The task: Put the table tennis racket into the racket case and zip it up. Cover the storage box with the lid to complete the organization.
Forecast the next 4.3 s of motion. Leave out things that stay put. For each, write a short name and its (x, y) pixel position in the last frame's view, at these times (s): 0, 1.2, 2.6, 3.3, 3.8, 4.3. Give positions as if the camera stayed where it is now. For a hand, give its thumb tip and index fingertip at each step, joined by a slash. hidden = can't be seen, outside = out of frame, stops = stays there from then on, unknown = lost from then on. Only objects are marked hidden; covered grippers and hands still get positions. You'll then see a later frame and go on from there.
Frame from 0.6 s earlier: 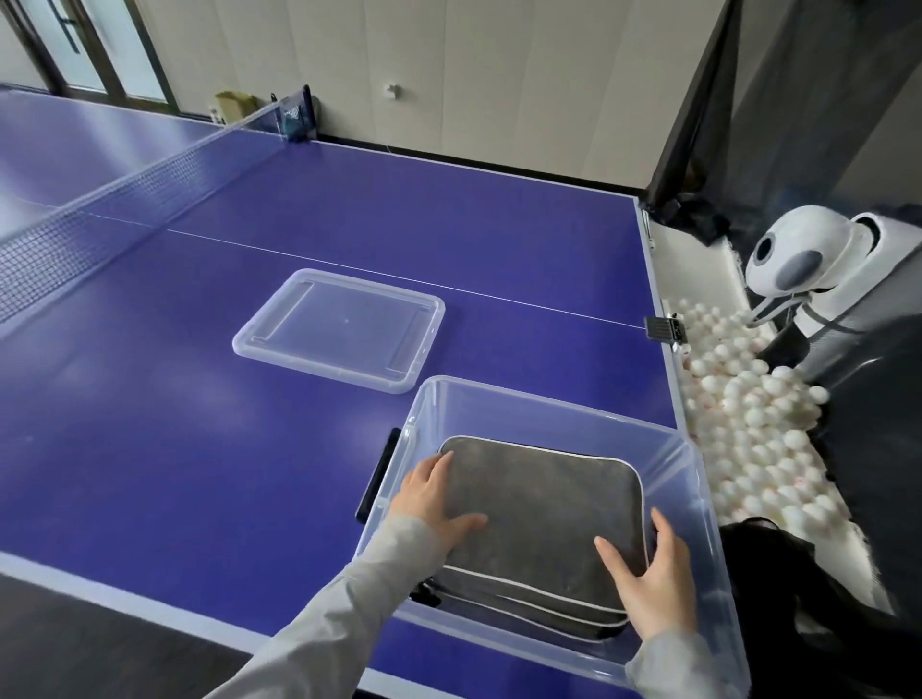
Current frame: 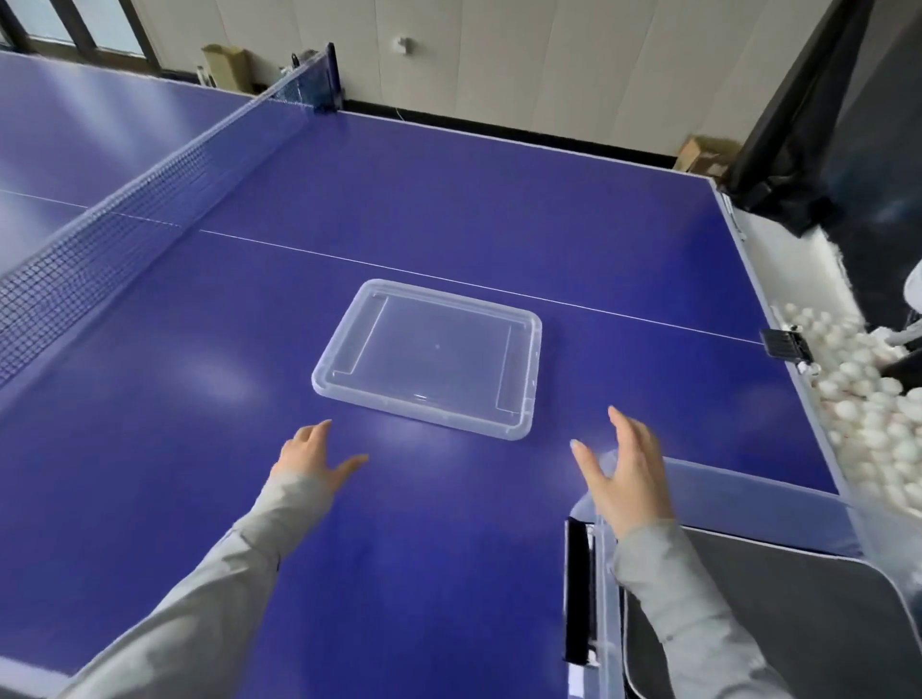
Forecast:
clear plastic box lid: (431, 356) (434, 351) (795, 564) (792, 630) (782, 637) (765, 629)
left hand: (366, 452)/(324, 416) (361, 359)/(325, 352) (693, 598)/(604, 530) (687, 668)/(598, 590) (680, 687)/(611, 629) (635, 604)/(527, 554)
right hand: (577, 447)/(609, 415) (512, 380)/(544, 377) outside outside outside outside

